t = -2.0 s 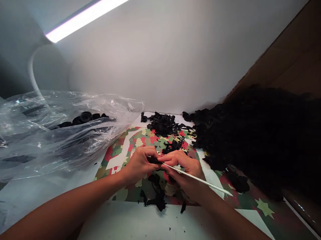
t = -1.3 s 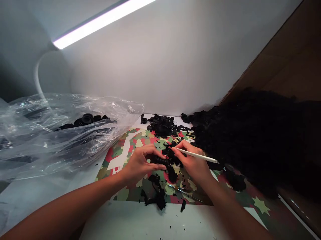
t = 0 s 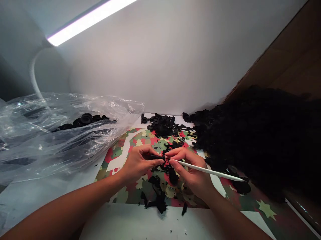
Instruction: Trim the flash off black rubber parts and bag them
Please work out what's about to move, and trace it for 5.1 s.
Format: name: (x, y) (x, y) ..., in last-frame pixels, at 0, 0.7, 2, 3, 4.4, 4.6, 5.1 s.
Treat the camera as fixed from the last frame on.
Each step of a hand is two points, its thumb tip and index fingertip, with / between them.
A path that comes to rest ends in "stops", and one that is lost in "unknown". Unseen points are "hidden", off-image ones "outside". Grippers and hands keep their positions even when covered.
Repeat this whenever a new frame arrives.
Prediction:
white stick-shaped trimming tool: (210, 171) (204, 174) (212, 173) (206, 177) (188, 159) (177, 176) (180, 167)
left hand: (164, 162)/(160, 159) (165, 160)/(154, 163) (165, 158)/(161, 156) (165, 160)/(164, 162) (88, 108)/(84, 108) (99, 104)/(104, 100) (158, 201)/(160, 195)
right hand: (171, 160)/(172, 166) (169, 158)/(167, 162) (174, 156)/(175, 162) (168, 162)/(167, 165) (179, 144)/(176, 143) (165, 170)/(161, 154) (176, 157)/(173, 146)

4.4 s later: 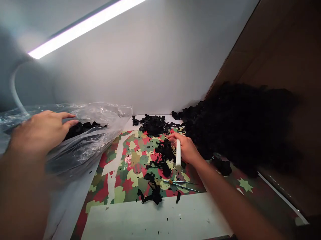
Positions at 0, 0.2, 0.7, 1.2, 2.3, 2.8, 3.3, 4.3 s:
white stick-shaped trimming tool: (178, 152) (170, 170) (172, 162) (161, 151) (166, 133) (196, 135) (183, 153) (204, 167)
metal tweezers: (183, 186) (183, 186) (183, 186) (183, 186) (183, 186) (183, 186) (183, 186) (196, 154)
clump of black rubber scraps: (153, 191) (153, 191) (153, 188) (149, 129) hidden hidden hidden hidden
left hand: (77, 117)/(73, 117) (87, 111)/(92, 107) (154, 194)/(155, 189) (154, 130)/(158, 127) (145, 118)/(149, 119) (171, 134)/(172, 133) (153, 145)/(153, 137) (145, 158)/(146, 149)
right hand: (168, 140)/(166, 140) (159, 166)/(153, 152) (168, 152)/(164, 143) (162, 143)/(159, 135) (160, 128)/(162, 127) (189, 126)/(186, 125) (171, 141)/(179, 144) (195, 153)/(201, 157)

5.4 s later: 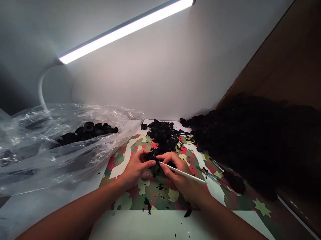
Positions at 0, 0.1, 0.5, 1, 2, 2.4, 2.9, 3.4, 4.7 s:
white stick-shaped trimming tool: (183, 173) (182, 173) (173, 168) (192, 164) (196, 180) (200, 172) (195, 171) (190, 175) (186, 158)
black rubber ring: (152, 157) (152, 157) (157, 165) (153, 156) (156, 155) (160, 152) (160, 154) (158, 157) (159, 154)
left hand: (157, 162)/(152, 158) (158, 162)/(151, 158) (161, 175)/(154, 166) (157, 161)/(153, 156) (159, 159)/(160, 141) (166, 156)/(164, 141) (167, 158)/(160, 138) (163, 163)/(158, 136) (163, 159)/(161, 136)
right hand: (163, 163)/(163, 167) (163, 163)/(162, 167) (172, 151)/(169, 153) (172, 153)/(173, 158) (169, 161)/(170, 166) (174, 155)/(174, 162) (173, 155)/(172, 161) (169, 163)/(168, 168) (176, 156)/(178, 160)

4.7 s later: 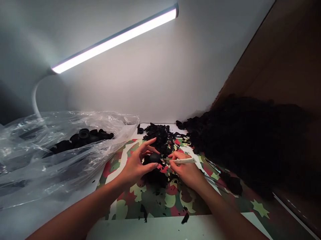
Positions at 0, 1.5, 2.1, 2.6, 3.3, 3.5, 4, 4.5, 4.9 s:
white stick-shaped trimming tool: (182, 161) (176, 152) (202, 164) (190, 190) (180, 178) (190, 168) (196, 181) (192, 188) (187, 196)
black rubber ring: (153, 159) (154, 163) (154, 166) (153, 167) (158, 173) (157, 169) (157, 168) (152, 167) (150, 166)
left hand: (158, 163)/(156, 140) (159, 167)/(153, 166) (159, 169)/(157, 167) (160, 170)/(157, 168) (162, 175)/(158, 173) (163, 174)/(159, 172) (161, 170)/(157, 168) (160, 172)/(158, 170) (162, 170)/(158, 171)
right hand: (172, 159)/(174, 164) (172, 154)/(173, 157) (184, 151)/(169, 160) (164, 174)/(163, 179) (169, 160)/(164, 162) (170, 158)/(173, 165) (167, 169)/(167, 175) (164, 173)/(163, 179) (163, 172)/(160, 178)

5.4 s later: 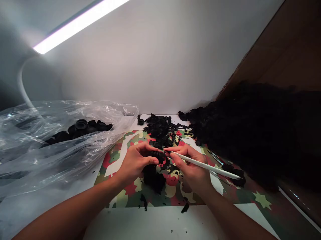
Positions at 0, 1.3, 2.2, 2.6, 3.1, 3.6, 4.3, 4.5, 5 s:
white stick-shaped trimming tool: (206, 166) (202, 164) (195, 174) (190, 150) (200, 159) (153, 172) (162, 162) (189, 153) (174, 176)
black rubber ring: (156, 156) (154, 155) (155, 158) (156, 155) hidden hidden (159, 134) (155, 147) (153, 158)
left hand: (162, 161)/(158, 153) (163, 161)/(156, 151) (160, 159)/(157, 158) (161, 161)/(156, 152) (154, 148)/(155, 141) (158, 154)/(158, 148) (162, 137)/(157, 132) (160, 153)/(155, 141) (151, 151)/(158, 146)
right hand: (172, 153)/(176, 163) (171, 156)/(174, 164) (166, 158)/(167, 167) (177, 145)/(177, 149) (173, 156)/(176, 162) (165, 156)/(161, 162) (164, 153)/(165, 163) (175, 144)/(166, 147) (162, 160)/(158, 160)

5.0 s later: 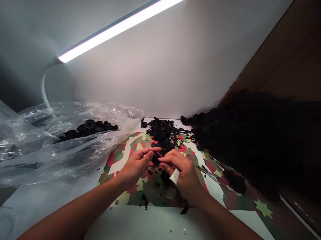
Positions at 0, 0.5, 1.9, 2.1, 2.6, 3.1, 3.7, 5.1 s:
white stick-shaped trimming tool: (175, 176) (187, 154) (172, 150) (178, 150) (190, 149) (207, 163) (194, 181) (207, 175)
black rubber ring: (155, 158) (159, 159) (160, 168) (159, 180) (152, 166) (152, 163) (152, 165) (152, 161)
left hand: (154, 151)/(160, 147) (163, 167)/(161, 153) (167, 167)/(158, 170) (170, 185)/(162, 184) (162, 172)/(158, 167) (160, 168)/(157, 165) (162, 171)/(156, 170) (159, 164)/(158, 164)
right hand: (164, 161)/(159, 160) (167, 158)/(170, 167) (171, 159)/(171, 167) (183, 149)/(182, 155) (177, 148)/(173, 153) (182, 153)/(173, 154) (162, 170)/(163, 175) (171, 164)/(173, 170)

